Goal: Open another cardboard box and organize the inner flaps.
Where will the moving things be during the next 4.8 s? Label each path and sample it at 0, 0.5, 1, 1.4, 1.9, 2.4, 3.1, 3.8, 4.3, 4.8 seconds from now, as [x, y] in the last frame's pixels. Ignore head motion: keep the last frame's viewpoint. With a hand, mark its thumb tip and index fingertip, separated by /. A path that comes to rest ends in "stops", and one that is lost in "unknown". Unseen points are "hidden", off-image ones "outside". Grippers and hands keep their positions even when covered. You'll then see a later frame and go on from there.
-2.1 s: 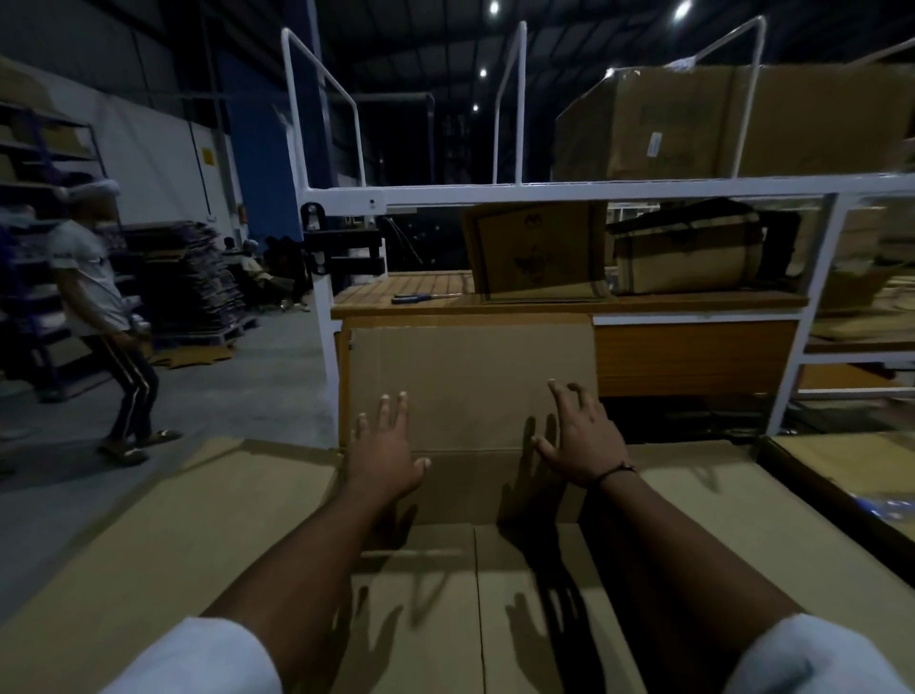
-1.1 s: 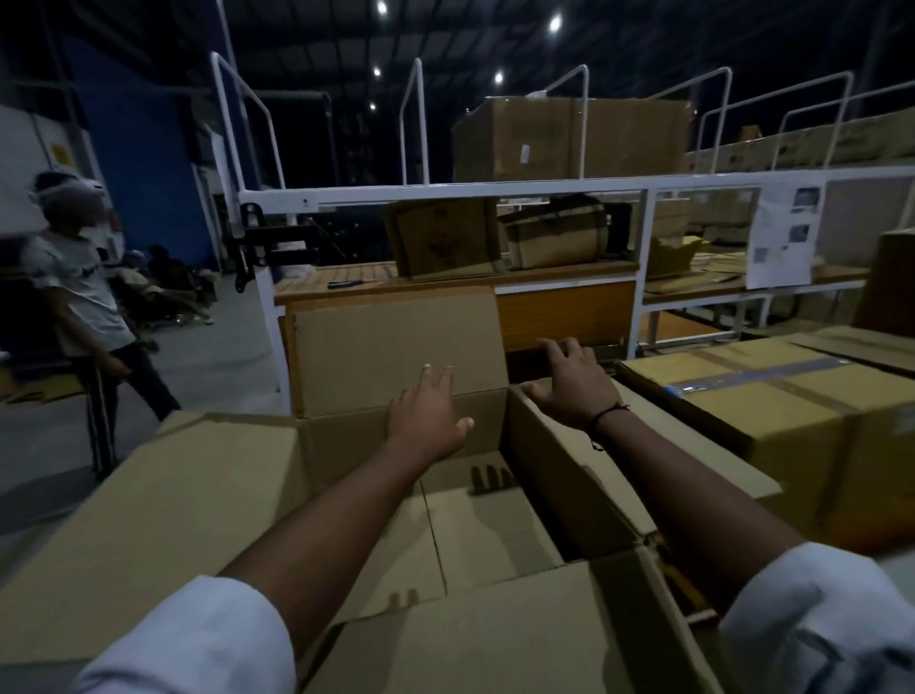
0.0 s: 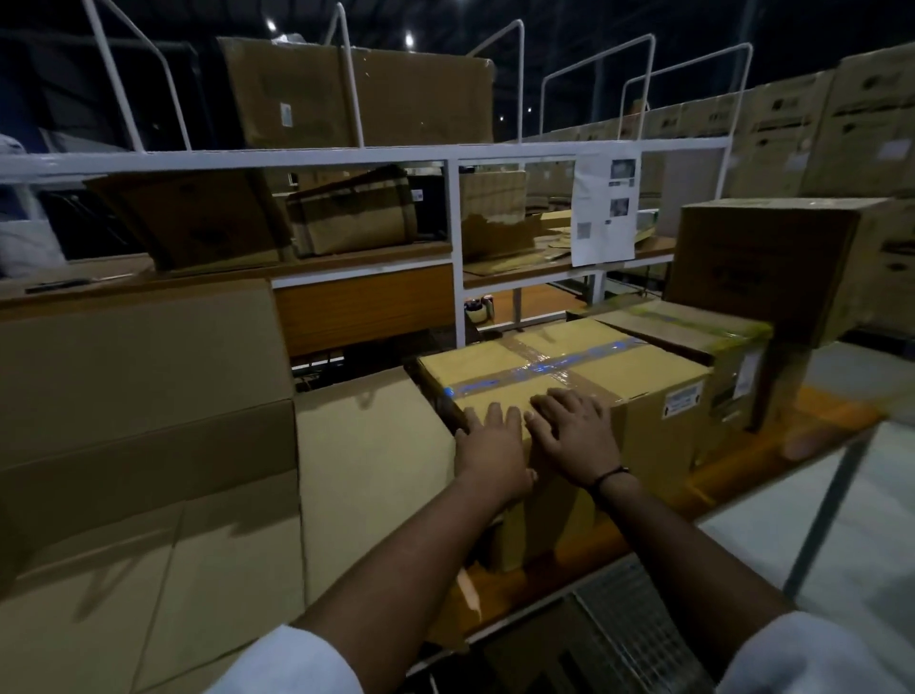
yellow cardboard box: [565, 393] [565, 393] [565, 393] [565, 393] [565, 393] [576, 408] [575, 400] [551, 374] [555, 373] [573, 392]
left hand: [533, 471]/[512, 404] [538, 452]/[515, 407] [555, 449]/[514, 401] [580, 438]/[519, 394] [583, 446]/[513, 420] [598, 437]/[529, 408] [570, 386]/[509, 363] [518, 355]/[470, 342] [518, 354]/[467, 344] [530, 363]/[478, 342]
right hand: [534, 414]/[533, 403] [548, 415]/[537, 401] [558, 418]/[548, 402] [594, 414]/[595, 383] [660, 397]/[666, 364] [664, 406]/[670, 366] [648, 356]/[663, 322] [631, 325]/[635, 310] [655, 354]/[633, 316] [656, 347]/[676, 308]

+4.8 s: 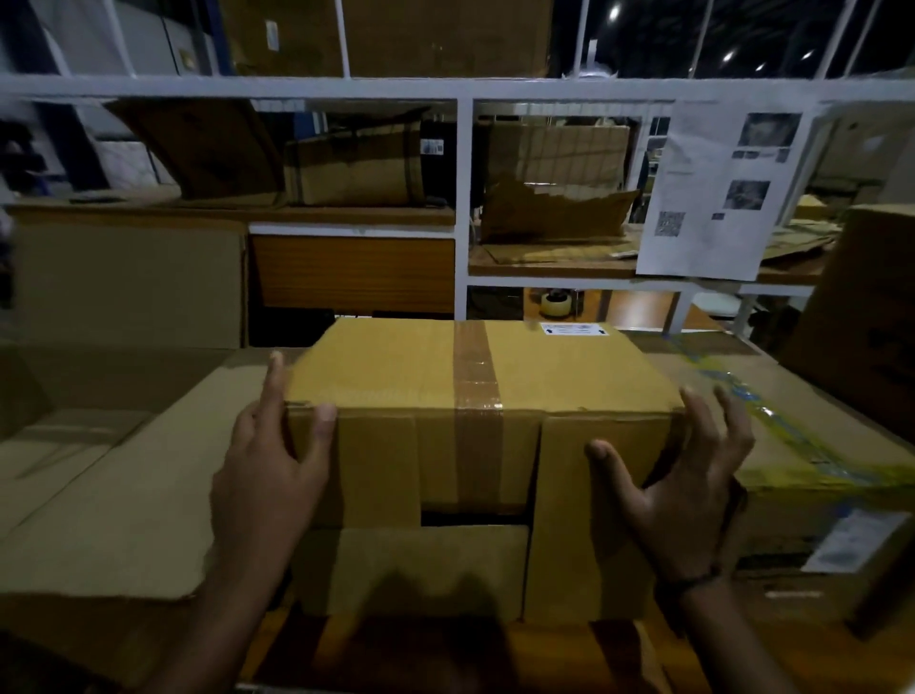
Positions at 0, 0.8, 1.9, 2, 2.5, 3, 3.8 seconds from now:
yellow cardboard box: [476, 458] [478, 490] [478, 493] [478, 492] [478, 483] [474, 462] [473, 449]
left hand: [330, 406]/[273, 355] [414, 412]/[394, 384] [471, 408]/[461, 406] [471, 406]/[461, 403] [471, 397]/[459, 397] [471, 378]/[460, 380] [484, 397]/[453, 433]
right hand: [602, 445]/[679, 390] [520, 419]/[548, 386] [539, 419]/[561, 404] [575, 401]/[594, 397] [609, 408]/[615, 415] [484, 407]/[498, 386] [475, 470]/[499, 458]

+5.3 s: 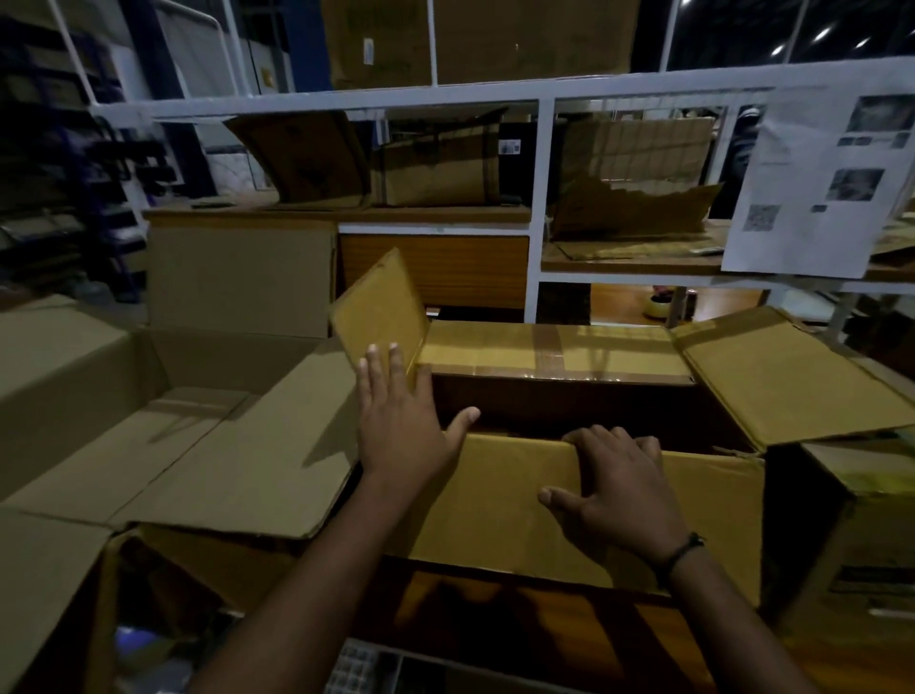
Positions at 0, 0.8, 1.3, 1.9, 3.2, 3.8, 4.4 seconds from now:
yellow cardboard box: [558, 451] [560, 457] [574, 479] [542, 462] [544, 471] stops
left hand: [477, 402]/[424, 358] [468, 418]/[439, 410] [511, 468]/[498, 430] [525, 348]/[515, 303] [513, 375]/[513, 331] [509, 385]/[509, 331] [508, 384]/[508, 332]
right hand: [536, 485]/[558, 436] [515, 491]/[537, 457] [535, 515]/[545, 500] [567, 350]/[568, 322] [552, 350]/[547, 343] [594, 361]/[585, 343] [590, 356]/[583, 341]

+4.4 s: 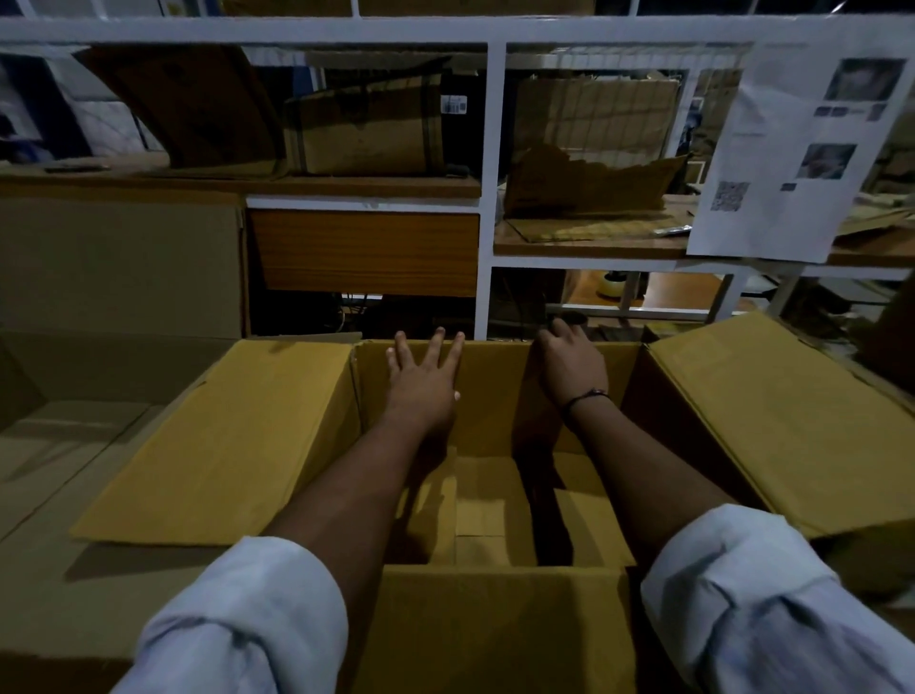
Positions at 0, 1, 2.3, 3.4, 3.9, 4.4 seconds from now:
yellow cardboard box: [500, 494] [515, 535] [506, 458] [505, 457] [500, 467] [504, 488]
left hand: [459, 391]/[457, 329] [515, 556]/[517, 540] [475, 486]/[478, 450] [458, 496]/[414, 472] [459, 504]/[429, 471] [369, 521]/[311, 474]
right hand: [550, 356]/[542, 338] [538, 530]/[531, 523] [571, 494]/[566, 462] [609, 493]/[604, 465] [675, 504]/[678, 481] [738, 527]/[763, 490]

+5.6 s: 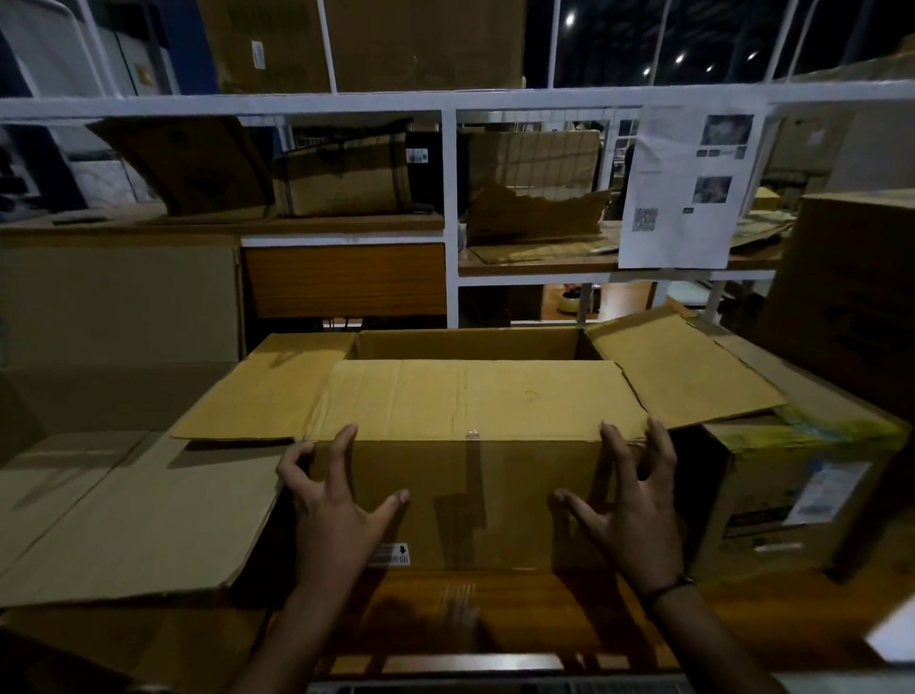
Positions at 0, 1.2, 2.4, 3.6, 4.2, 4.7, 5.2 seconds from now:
yellow cardboard box: [475, 444] [489, 395] [485, 198] outside outside outside outside
left hand: [407, 502]/[356, 430] [402, 436]/[355, 364] [355, 186]/[272, 62] outside outside outside outside
right hand: [561, 501]/[603, 427] [586, 429]/[622, 360] [601, 209]/[674, 103] [118, 309]/[138, 211] outside outside outside

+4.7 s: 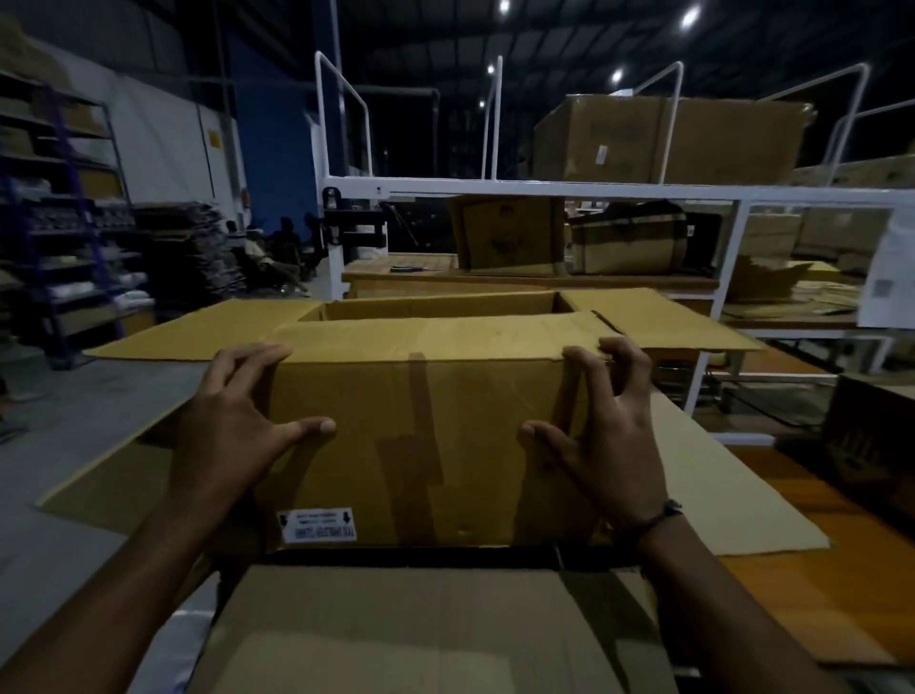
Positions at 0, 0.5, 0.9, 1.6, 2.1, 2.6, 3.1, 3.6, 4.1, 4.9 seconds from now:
yellow cardboard box: [433, 408] [436, 444] [440, 459] [444, 456] [439, 463] [448, 487] [449, 492] [451, 503] [451, 506] [435, 482]
left hand: [331, 426]/[288, 349] [347, 511]/[312, 446] [373, 485]/[309, 455] [433, 416]/[424, 397] [415, 340]/[406, 337] [425, 493]/[410, 484] [426, 532]/[414, 494] [424, 520]/[418, 496] [420, 530]/[390, 488] [389, 471]/[334, 438]
right hand: [530, 426]/[572, 351] [529, 521]/[566, 454] [549, 501]/[573, 457] [454, 425]/[477, 389] [455, 379]/[481, 355] [469, 456]/[473, 486] [487, 505]/[482, 499] [479, 527]/[488, 522] [513, 544]/[530, 505] [530, 464]/[579, 434]

